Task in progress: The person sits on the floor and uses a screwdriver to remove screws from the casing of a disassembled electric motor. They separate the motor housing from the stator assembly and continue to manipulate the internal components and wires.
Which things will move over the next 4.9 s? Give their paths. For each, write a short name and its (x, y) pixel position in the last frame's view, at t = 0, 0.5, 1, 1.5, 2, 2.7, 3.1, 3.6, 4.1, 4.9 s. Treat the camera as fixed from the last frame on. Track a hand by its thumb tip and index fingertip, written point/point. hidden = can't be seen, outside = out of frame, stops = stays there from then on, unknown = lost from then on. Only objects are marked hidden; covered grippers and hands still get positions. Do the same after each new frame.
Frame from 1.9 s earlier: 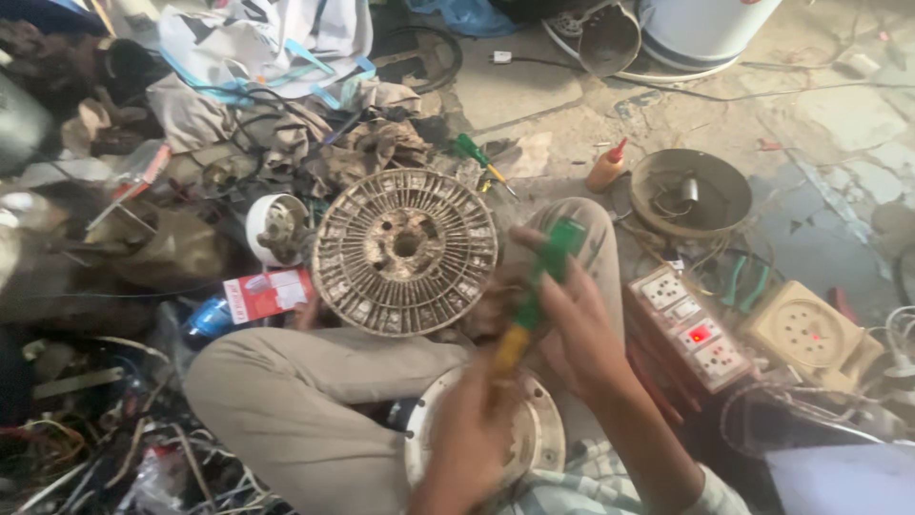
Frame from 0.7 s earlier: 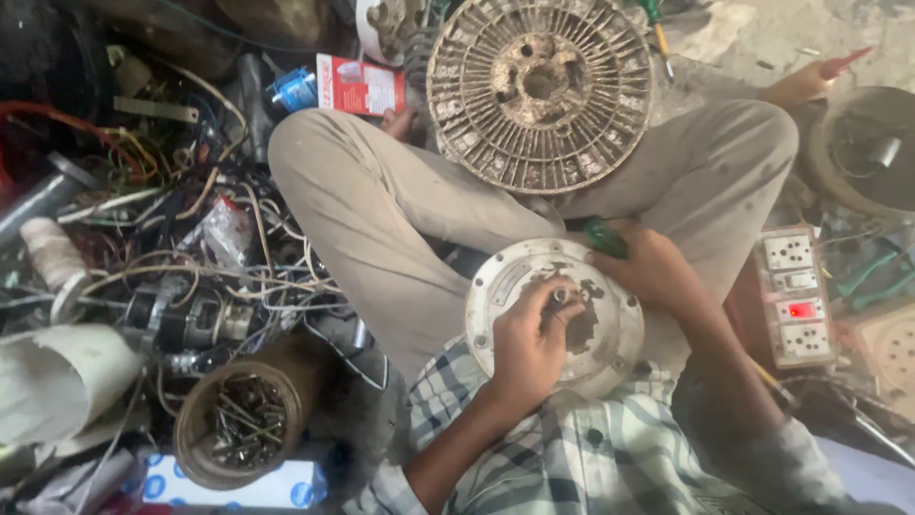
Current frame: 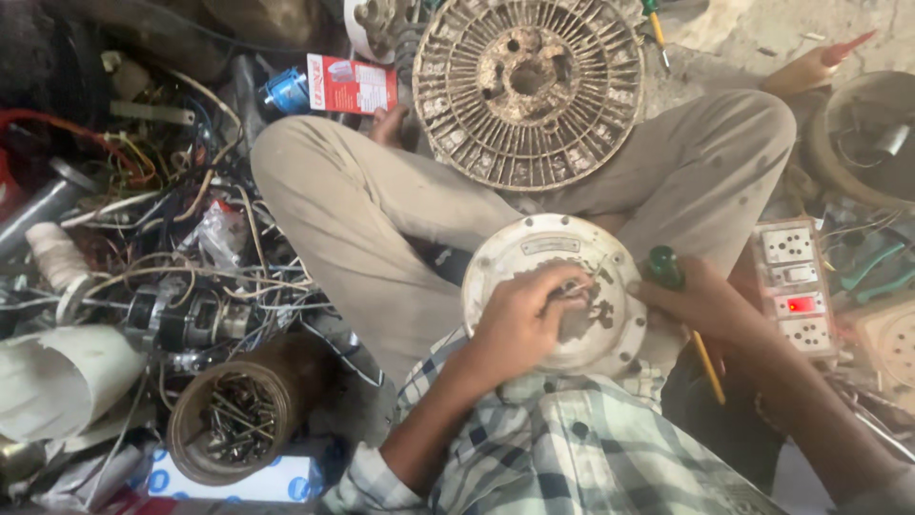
large green-handled screwdriver with yellow shaft: (668, 278) (670, 319) (730, 235) (852, 63) (748, 55) (735, 65) (724, 79) (664, 110) (643, 75) (651, 101)
white round fan motor with shaft: (555, 298) (557, 293) (549, 292) (539, 297) (525, 291) (534, 288) (537, 292) (537, 296) (525, 280) (537, 294)
left hand: (560, 297)/(580, 276) (551, 291)/(582, 266) (479, 243)/(470, 231) (482, 248)/(479, 249) (510, 206)/(522, 193) (510, 200)/(539, 205) (514, 205)/(542, 209) (518, 232)/(518, 208) (508, 221)/(512, 197) (710, 158)/(751, 111)
right hand: (633, 293)/(638, 293) (636, 346)/(625, 345) (827, 186)/(803, 188) outside/(871, 6) outside outside outside outside outside outside

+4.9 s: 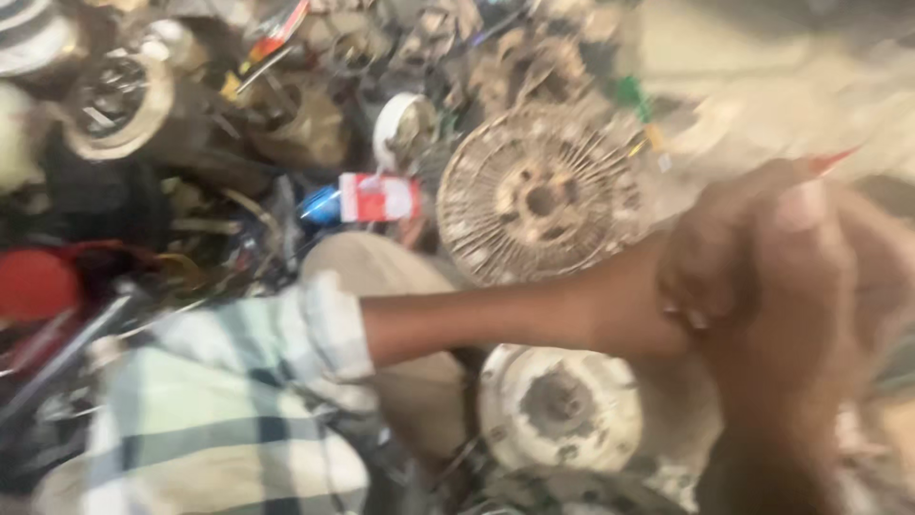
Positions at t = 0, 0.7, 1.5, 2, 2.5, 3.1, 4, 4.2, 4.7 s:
large green-handled screwdriver with yellow shaft: (637, 297) (642, 336) (616, 268) (641, 270) (666, 266) (648, 280) (273, 380) (275, 383) (286, 379)
left hand: (701, 329)/(735, 286) (650, 352)/(639, 279) (579, 315)/(609, 298) (609, 325)/(616, 312) (619, 322)/(638, 285) (630, 329)/(621, 280) (320, 315)/(366, 340) (327, 316)/(370, 341) (333, 318)/(373, 350)
right hand: (776, 197)/(714, 237) (833, 318)/(727, 296) (782, 276)/(678, 269) (817, 200)/(724, 236) (841, 146)/(795, 139) (773, 237)/(769, 174) (550, 330)/(563, 320) (543, 332)/(547, 322) (546, 328)/(551, 313)

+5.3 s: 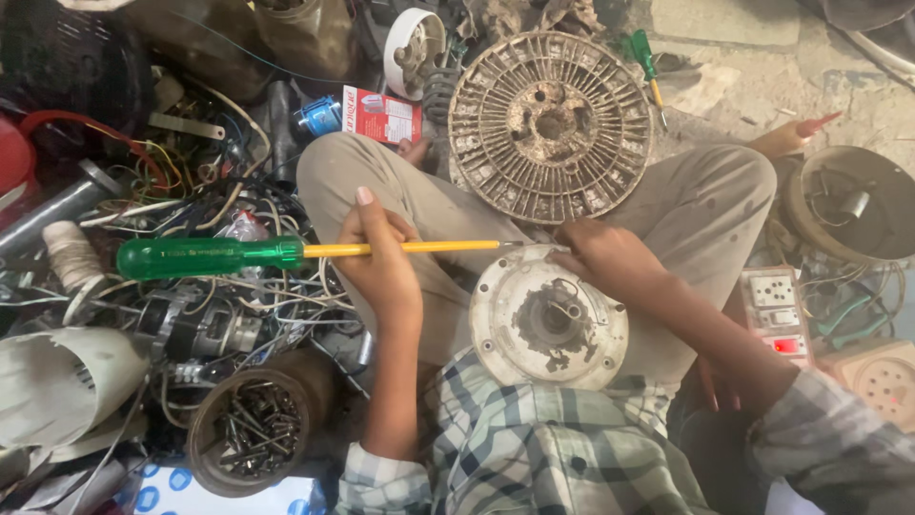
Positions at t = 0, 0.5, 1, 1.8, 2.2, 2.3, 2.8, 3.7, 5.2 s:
large green-handled screwdriver with yellow shaft: (303, 252) (306, 252) (305, 254) (276, 269) (276, 271) (275, 268) (275, 269) hidden hidden
left hand: (363, 195)/(395, 239) (365, 197)/(394, 240) (366, 201)/(394, 246) (332, 212)/(367, 250) stops
right hand: (557, 260)/(562, 241) (552, 261)/(556, 248) (552, 267)/(547, 254) (559, 268)/(547, 248) (566, 265)/(553, 254) (571, 270)/(553, 255) (572, 276)/(547, 263) (909, 265)/(898, 254) (653, 282)/(657, 273)

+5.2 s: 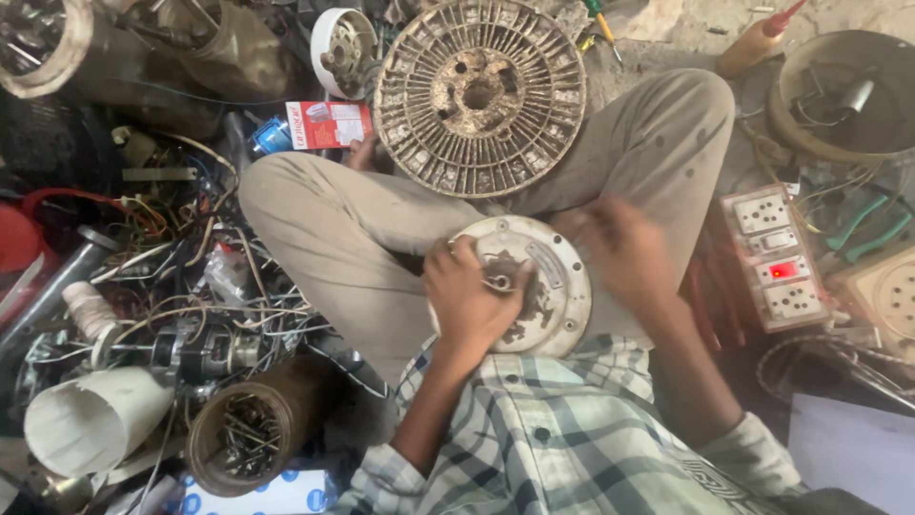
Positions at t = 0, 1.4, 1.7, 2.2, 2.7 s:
white round fan motor with shaft: (512, 289) (502, 311) (498, 312) (473, 247) (464, 140)
left hand: (532, 265)/(469, 237) (448, 283)/(449, 239) (442, 287)/(442, 239) (397, 217)/(406, 193) (458, 99)/(383, 60)
right hand: (590, 222)/(596, 210) (532, 346)/(510, 220) (530, 320)/(503, 222) (651, 197)/(609, 166) (553, 164)/(530, 164)

